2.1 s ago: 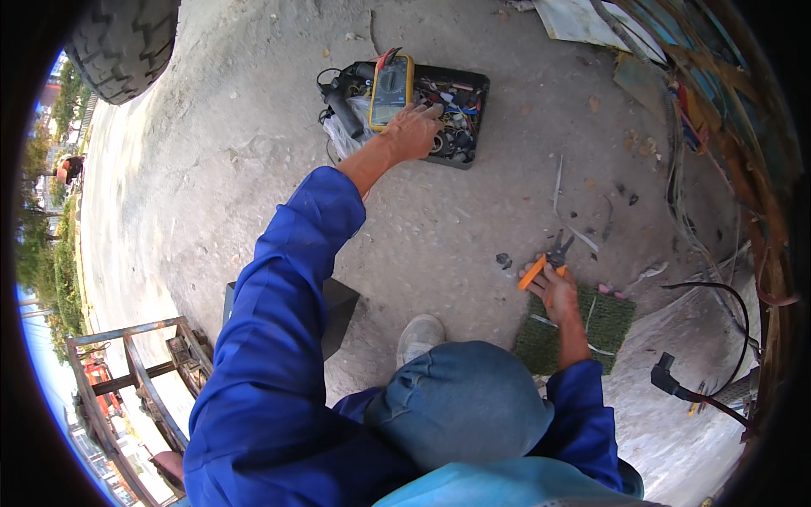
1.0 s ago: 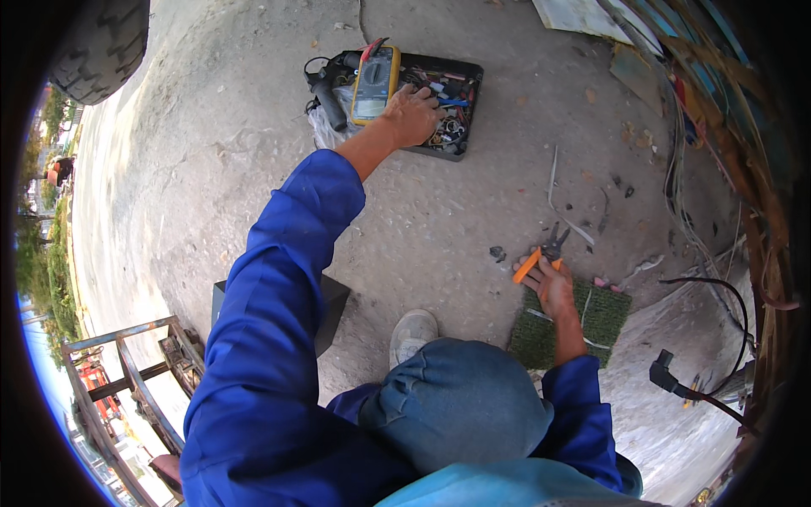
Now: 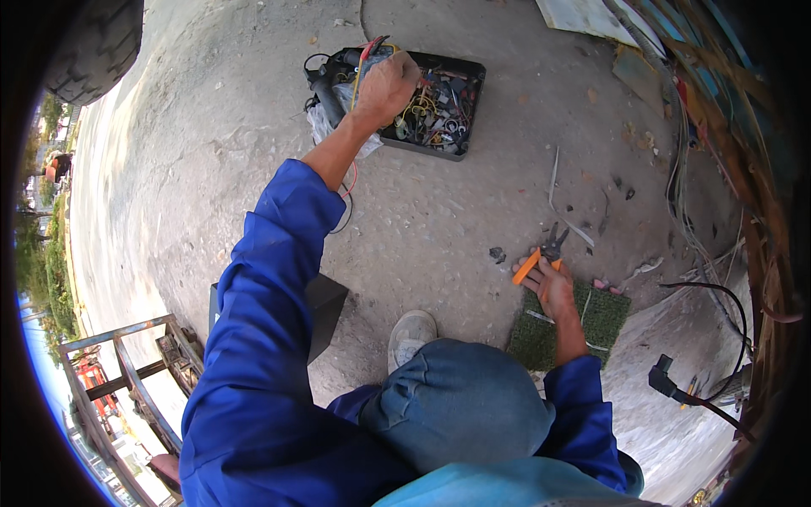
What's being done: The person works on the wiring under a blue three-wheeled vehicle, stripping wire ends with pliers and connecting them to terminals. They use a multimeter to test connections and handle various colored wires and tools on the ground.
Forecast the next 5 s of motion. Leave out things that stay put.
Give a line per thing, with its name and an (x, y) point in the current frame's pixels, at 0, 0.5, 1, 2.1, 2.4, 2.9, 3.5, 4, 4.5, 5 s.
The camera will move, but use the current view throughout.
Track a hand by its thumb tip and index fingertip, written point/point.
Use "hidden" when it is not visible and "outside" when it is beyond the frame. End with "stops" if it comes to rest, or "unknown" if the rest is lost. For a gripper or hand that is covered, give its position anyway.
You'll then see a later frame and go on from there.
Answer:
short red cable with blue end: (427, 89) (398, 72) (407, 71) (426, 51) (429, 62) (432, 77) (444, 106) stops
left hand: (413, 69)/(410, 71) (381, 57)/(383, 61) (354, 45)/(364, 48) (406, 21)/(409, 26) (460, 55)/(450, 52) (475, 123)/(469, 111) (419, 100)/(426, 86) (394, 112)/(400, 103) (395, 112)/(407, 101) (399, 113)/(405, 99)

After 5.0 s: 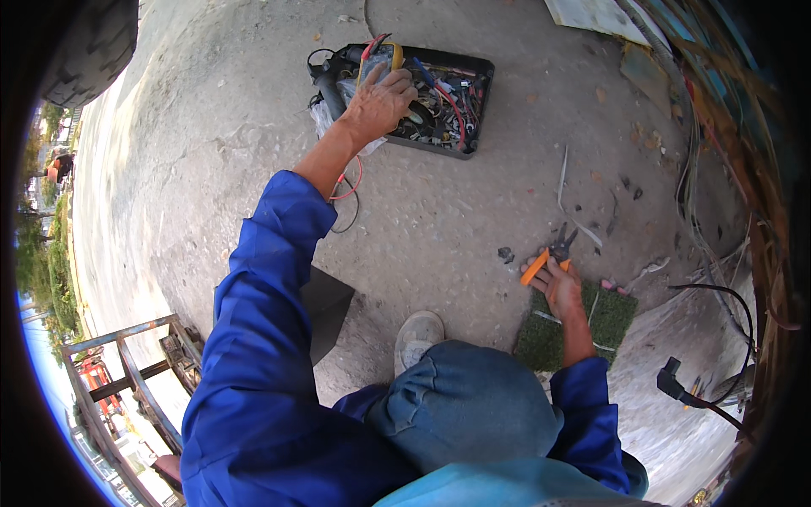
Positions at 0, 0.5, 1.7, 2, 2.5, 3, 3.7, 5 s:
orange-handled wire stripper pliers: (554, 253) (554, 255) (554, 253) (553, 254) (554, 254) (555, 254) (624, 227) (690, 243)
short thin yellow wire: hidden hidden hidden hidden (406, 105) (413, 103) (598, 175) (634, 236)
left hand: (406, 110)/(413, 96) (405, 89)/(403, 74) (414, 118)/(417, 118) (417, 120)/(415, 119) (423, 86)/(425, 87) (420, 74)/(425, 78) (583, 180)/(561, 183) (652, 224)/(633, 235)
right hand: (552, 256)/(542, 249) (552, 256)/(541, 251) (552, 256)/(541, 251) (553, 256)/(542, 250) (551, 256)/(540, 250) (551, 255)/(541, 251) (586, 224)/(599, 211) (670, 225)/(672, 208)

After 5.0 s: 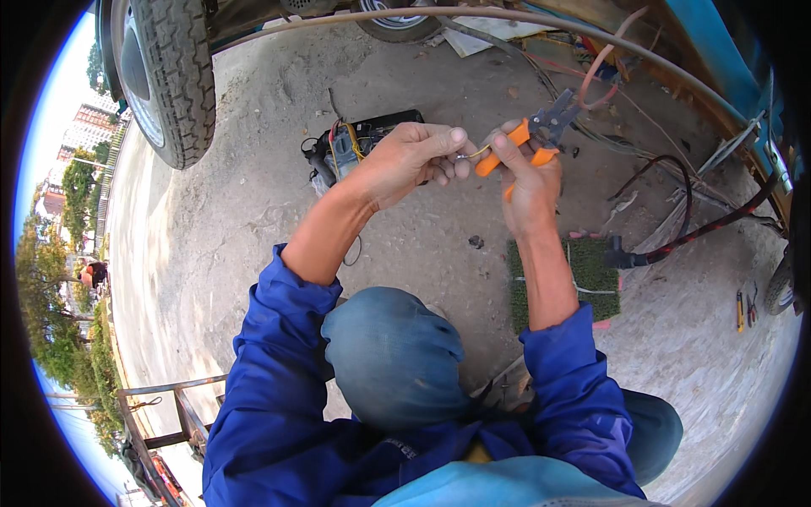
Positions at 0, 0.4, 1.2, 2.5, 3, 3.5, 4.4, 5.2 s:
orange-handled wire stripper pliers: (535, 137) (513, 141) (455, 163) (512, 156) (469, 170) (467, 171) (464, 176) (489, 167)
short thin yellow wire: (473, 155) (467, 156) (427, 139) (430, 150) (431, 138) (441, 142) (443, 145) (445, 163)
left hand: (464, 138)/(473, 154) (461, 159)/(458, 153) (421, 147)/(424, 143) (422, 157)/(424, 164) (420, 147)/(423, 144) (429, 154)/(432, 147) (428, 155)/(424, 153) (436, 168)/(434, 181)
right hand: (498, 134)/(505, 126) (480, 151)/(488, 138) (460, 179)/(467, 150) (495, 163)/(506, 168) (468, 184)/(479, 162) (469, 185)/(479, 158) (474, 194)/(479, 179) (473, 166)/(478, 177)

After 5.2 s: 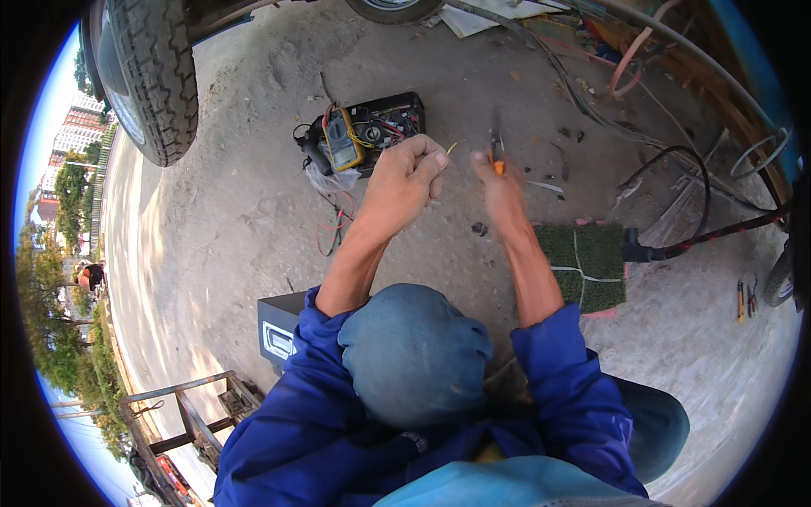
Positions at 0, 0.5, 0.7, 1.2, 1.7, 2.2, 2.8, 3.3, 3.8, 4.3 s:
orange-handled wire stripper pliers: (497, 152) (476, 172) (464, 171) (462, 173) (464, 174) (494, 162) (476, 214) stops
short thin yellow wire: (451, 148) (427, 142) (430, 146) (435, 149) (437, 148) (424, 161) (469, 110) (481, 113) (513, 111) hidden
left hand: (442, 154)/(440, 168) (420, 153)/(430, 162) (420, 153)/(429, 163) (423, 154)/(431, 166) (430, 158)/(434, 173) (416, 170)/(426, 181) (461, 105)/(467, 106) (475, 103)/(475, 103) (504, 104)/(505, 105) (516, 133)/(510, 127)
right hand: (479, 151)/(484, 162) (462, 180)/(475, 167) (459, 182)/(468, 164) (461, 184)/(469, 166) (473, 185)/(479, 177) (486, 174)/(503, 170) (479, 111)/(456, 112) (484, 115)/(476, 119) (509, 121)/(517, 120) (516, 271)/(520, 266)

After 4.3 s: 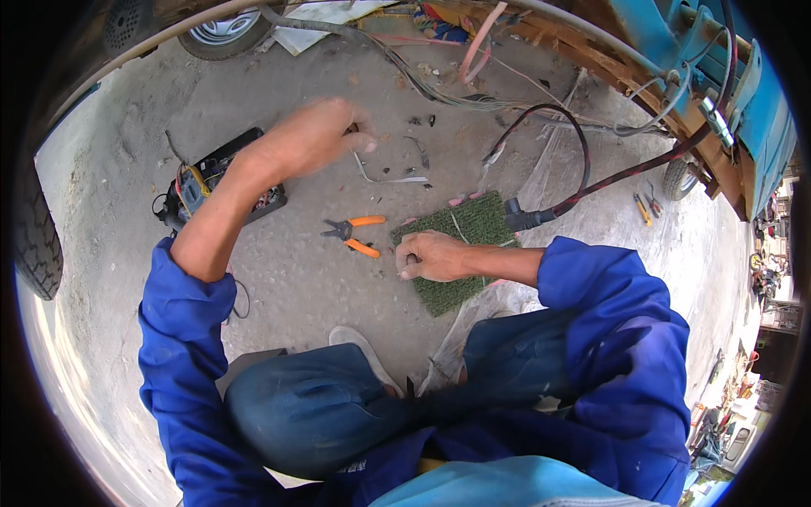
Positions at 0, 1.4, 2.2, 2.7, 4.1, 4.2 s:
black cable with angled plug: (580, 133) (574, 124) (545, 63) (536, 63) stops
bundle of multicolored harness wires: (421, 86) (407, 71) (394, 62) (382, 53) (388, 57) (388, 58)
left hand: (365, 143)/(357, 138) outside/(418, 8) (379, 28)/(380, 26) (366, 29)/(368, 25) (377, 38)/(376, 27) (376, 37)/(375, 25)
right hand: (409, 273)/(410, 268) (485, 146)/(489, 151) (421, 47)/(416, 51) (404, 36)/(400, 37) (404, 58)/(396, 48) (401, 54)/(395, 48)

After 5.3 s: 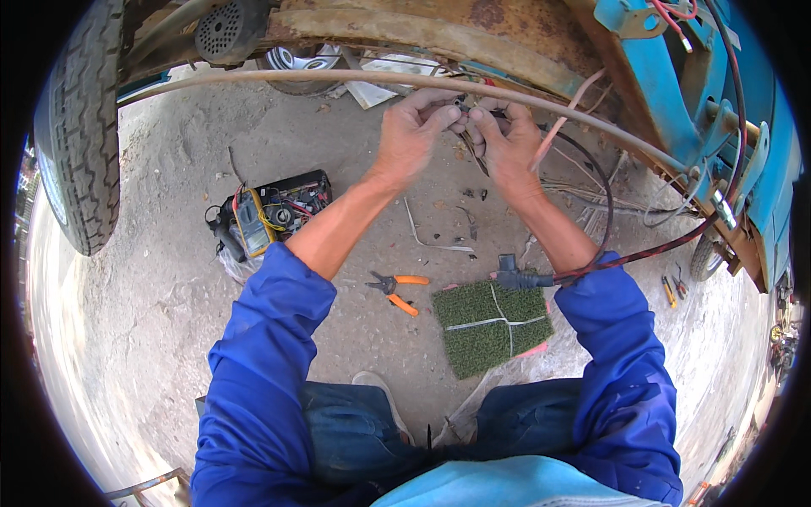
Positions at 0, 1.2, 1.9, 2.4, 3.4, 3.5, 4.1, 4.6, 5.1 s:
right hand: (472, 111)/(476, 111) (467, 108)/(473, 99) (464, 101)/(468, 88) (465, 105)/(466, 98) (474, 120)/(482, 120) (475, 119)/(483, 118) (481, 117)/(484, 112) (477, 112)/(482, 103) (473, 113)/(479, 105)

